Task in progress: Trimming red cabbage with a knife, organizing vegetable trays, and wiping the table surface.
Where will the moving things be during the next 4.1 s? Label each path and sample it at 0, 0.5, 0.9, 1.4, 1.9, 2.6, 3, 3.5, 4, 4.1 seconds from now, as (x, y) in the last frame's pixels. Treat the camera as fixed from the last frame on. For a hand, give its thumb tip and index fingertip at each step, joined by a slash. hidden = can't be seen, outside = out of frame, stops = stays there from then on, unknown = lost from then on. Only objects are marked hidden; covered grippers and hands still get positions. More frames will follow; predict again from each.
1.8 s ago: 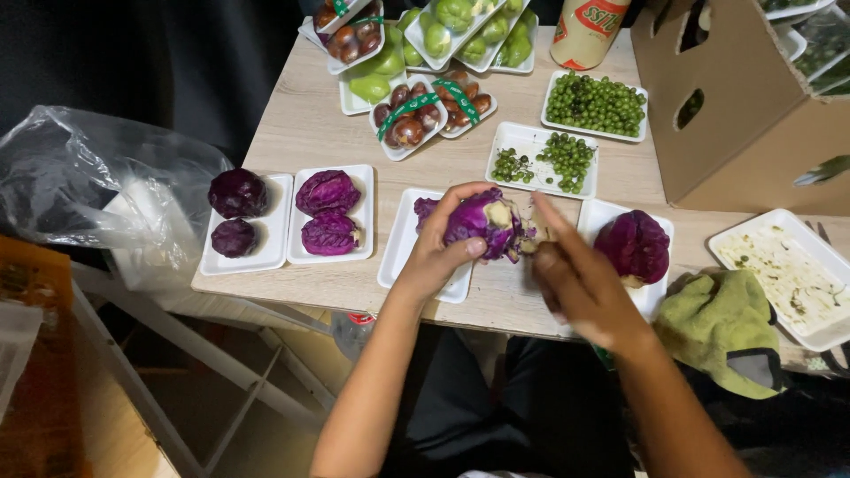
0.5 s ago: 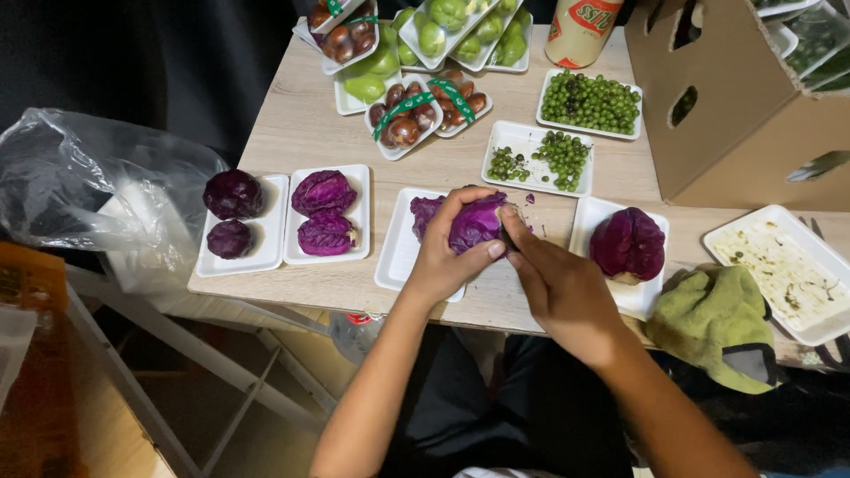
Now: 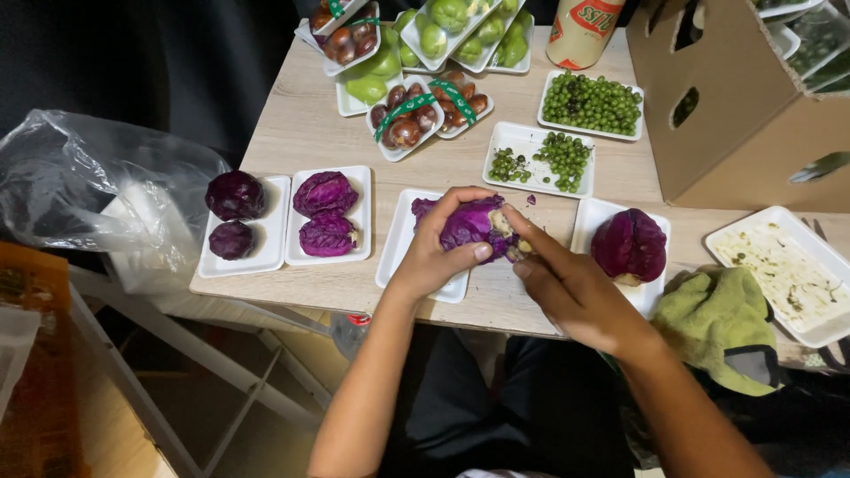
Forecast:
small round red cabbage: (477, 230) (470, 226) (479, 229) (480, 235) (456, 221) (407, 264) (401, 262) (410, 262) (418, 262) (420, 262)
green-handled knife: (518, 254) (515, 253) (571, 302) (565, 295) (551, 295) (535, 264) (549, 263) stops
left hand: (493, 252)/(492, 196) (498, 252)/(487, 199) (501, 234)/(487, 205) (484, 247)/(502, 203) (455, 245)/(443, 172) (436, 281)/(395, 243) (401, 274)/(380, 246) (428, 291)/(388, 250) (430, 299)/(388, 243) (418, 304)/(384, 247)
right hand: (529, 268)/(506, 211) (514, 266)/(500, 212) (531, 247)/(509, 218) (534, 230)/(512, 213) (522, 244)/(521, 232) (516, 242)/(531, 220) (468, 269)/(464, 259) (457, 285)/(461, 282) (457, 283)/(458, 274) (455, 282)/(457, 272)

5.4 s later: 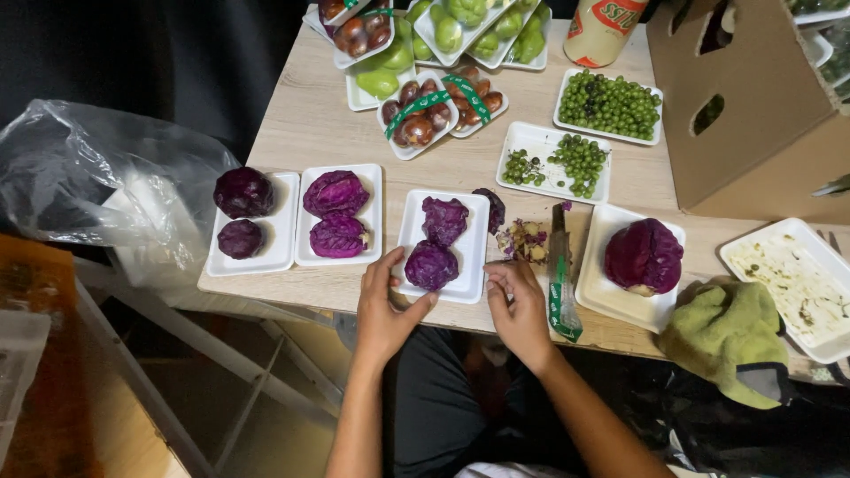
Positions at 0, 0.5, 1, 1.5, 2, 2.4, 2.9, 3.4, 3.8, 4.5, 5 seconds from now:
large red cabbage: (643, 256) (643, 256) (643, 256) (643, 256) (670, 252) (626, 207) (539, 233) (519, 247) (523, 250) (526, 248) (536, 266)
green-handled knife: (560, 271) (560, 271) (560, 271) (560, 271) (560, 271) (578, 280) (601, 291) (581, 271) (572, 284) (579, 271) (601, 278)
left hand: (434, 301)/(403, 250) (448, 297)/(405, 248) (451, 295)/(406, 248) (617, 265)/(633, 216) (669, 299)/(685, 234) (633, 244)/(607, 170) (569, 272)/(522, 199) (559, 292)/(499, 211) (559, 285)/(509, 208) (561, 282)/(515, 213) (557, 320)/(539, 227)
right hand: (494, 284)/(487, 269) (490, 273)/(484, 244) (494, 274)/(485, 255) (529, 286)/(533, 266) (541, 258)/(545, 227) (559, 245)/(559, 207) (604, 262)/(590, 224) (588, 281)/(575, 218) (565, 294)/(562, 222) (567, 274)/(561, 219) (584, 275)/(567, 224)

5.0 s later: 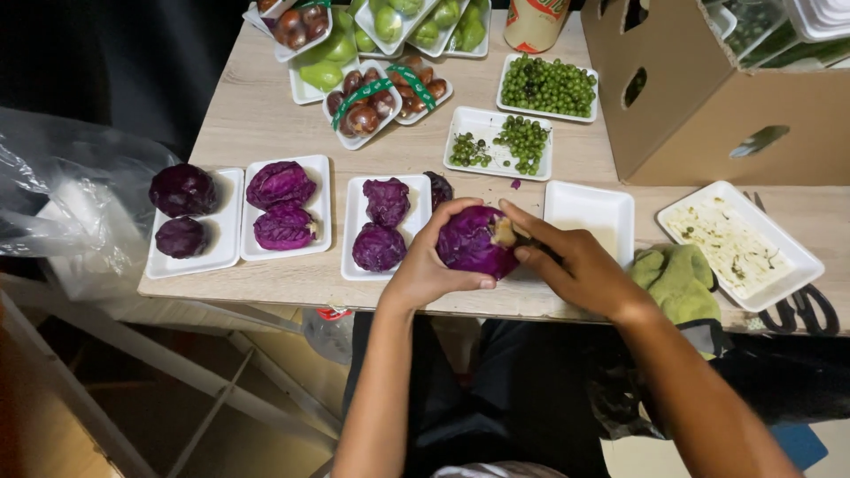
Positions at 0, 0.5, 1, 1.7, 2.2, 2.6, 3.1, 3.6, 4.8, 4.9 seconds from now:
large red cabbage: (477, 242) (488, 248) (469, 248) (465, 251) (458, 255) (462, 259) (466, 260) (470, 257) (455, 241) (452, 235)
green-handled knife: (538, 247) (544, 269) (549, 286) (541, 282) (532, 279) (527, 265) (523, 258) (544, 296) hidden hidden
left hand: (499, 292)/(476, 203) (507, 296)/(491, 211) (484, 297)/(463, 205) (469, 294)/(463, 210) (461, 296)/(459, 212) (477, 307)/(466, 219) (479, 303)/(467, 223) (480, 304)/(468, 213) (477, 286)/(443, 201) (470, 276)/(437, 197)
right hand: (522, 246)/(502, 197) (537, 230)/(512, 202) (519, 234)/(515, 232) (544, 260)/(519, 206) (516, 282)/(489, 220) (511, 271)/(488, 219) (512, 262)/(490, 224) (513, 232)/(505, 227) (496, 264)/(498, 224) (489, 261)/(493, 225)

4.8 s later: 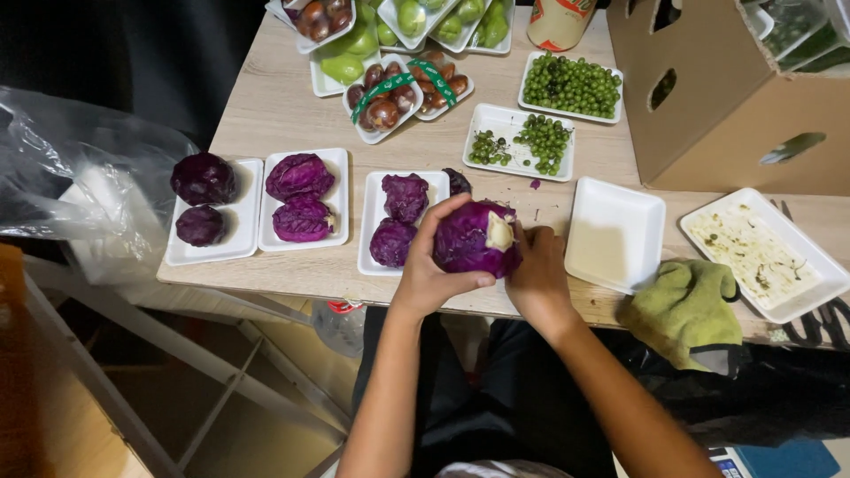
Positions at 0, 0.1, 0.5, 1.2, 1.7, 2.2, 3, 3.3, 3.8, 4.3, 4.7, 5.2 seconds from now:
large red cabbage: (477, 239) (473, 232) (468, 224) (452, 223) (543, 217) (604, 223) (614, 214) (569, 199) (372, 66) (245, 69) (261, 86) (259, 92)
green-handled knife: hidden hidden (535, 279) (535, 279) (535, 279) (535, 279) (535, 279) (535, 279) (535, 279) (535, 279) (535, 279) (560, 265)
white foam tray: (615, 235) (615, 235) (615, 235) (641, 215) (604, 236) (608, 238) (607, 234) (559, 227) (386, 90) (255, 92) (263, 111) (268, 111)
left hand: (498, 286)/(466, 199) (491, 275)/(460, 194) (469, 257)/(445, 191) (472, 249)/(418, 183) (578, 257)/(528, 176) (622, 262)/(593, 191) (623, 260)/(605, 188) (572, 241)/(550, 176) (366, 87)/(337, 63) (268, 73)/(217, 69) (288, 96)/(230, 86) (286, 74)/(208, 33)
right hand: (513, 264)/(516, 223) (506, 260)/(511, 224) (529, 263)/(548, 273) (634, 255)/(636, 245) (633, 264)/(630, 273) (637, 244)/(656, 231) (667, 248)/(684, 222) (644, 246)/(649, 208) (598, 220)/(607, 183) (600, 282)/(594, 255) (534, 298)/(565, 259) (573, 272)/(562, 261)

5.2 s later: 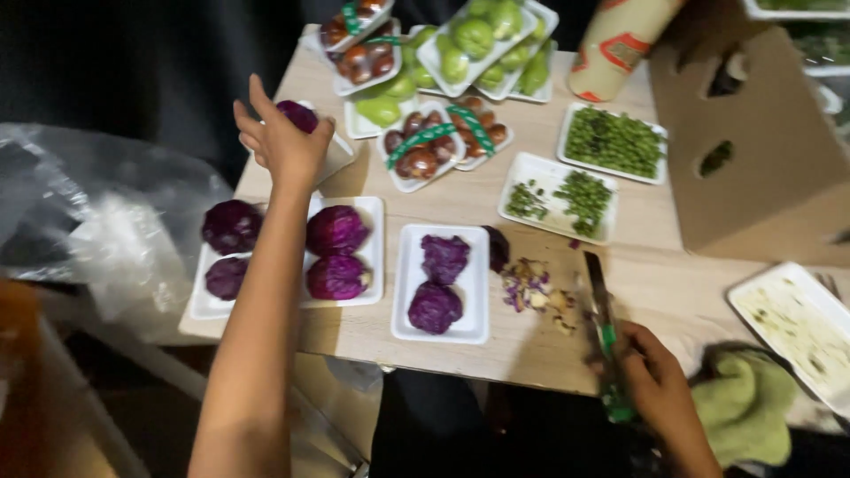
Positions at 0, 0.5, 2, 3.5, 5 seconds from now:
green-handled knife: (604, 335) (623, 321) outside hidden hidden
green cloth with dark trim: (741, 408) (741, 408) (741, 408) (606, 357) (527, 325)
left hand: (327, 121)/(252, 80) (596, 358)/(582, 323) (735, 466)/(755, 409) (611, 439)/(576, 376) (482, 342)/(493, 348)
right hand: (620, 346)/(605, 330) (635, 314)/(617, 307) outside (591, 342)/(614, 296) (519, 296)/(555, 238)

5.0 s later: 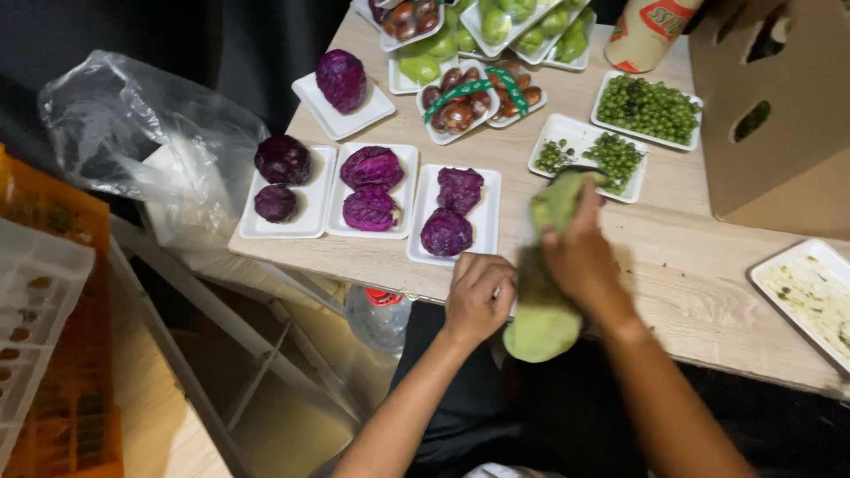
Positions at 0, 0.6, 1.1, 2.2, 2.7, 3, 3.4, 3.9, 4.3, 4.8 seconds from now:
green cloth with dark trim: (551, 266) (544, 276) (570, 271) (606, 278) outside outside (560, 270) (549, 264) (541, 245) (541, 245)
dark purple cabbage leaf: hidden (587, 214) (638, 226) (638, 226) (638, 226) (638, 226) (638, 226) (626, 228) (635, 242) (721, 230)
pile of cabbage trimmings: hidden (609, 264) (648, 273) (648, 273) (648, 273) (648, 273) (648, 273) (618, 259) (632, 246) (709, 240)
left hand: (507, 275)/(517, 281) (502, 272)/(511, 274) (501, 273)/(512, 276) (555, 219)/(555, 210) (564, 176)/(560, 178) (606, 177)/(586, 182) (564, 278)/(549, 207) (558, 263)/(545, 198) (641, 271)/(652, 244) (667, 247)/(637, 203)
right hand: (546, 235)/(584, 183) (539, 238)/(539, 224) (567, 264)/(556, 235) (617, 256)/(600, 222) outside outside (600, 249)/(594, 206) (582, 268)/(597, 229) (617, 239)/(631, 238) (699, 219)/(704, 209)

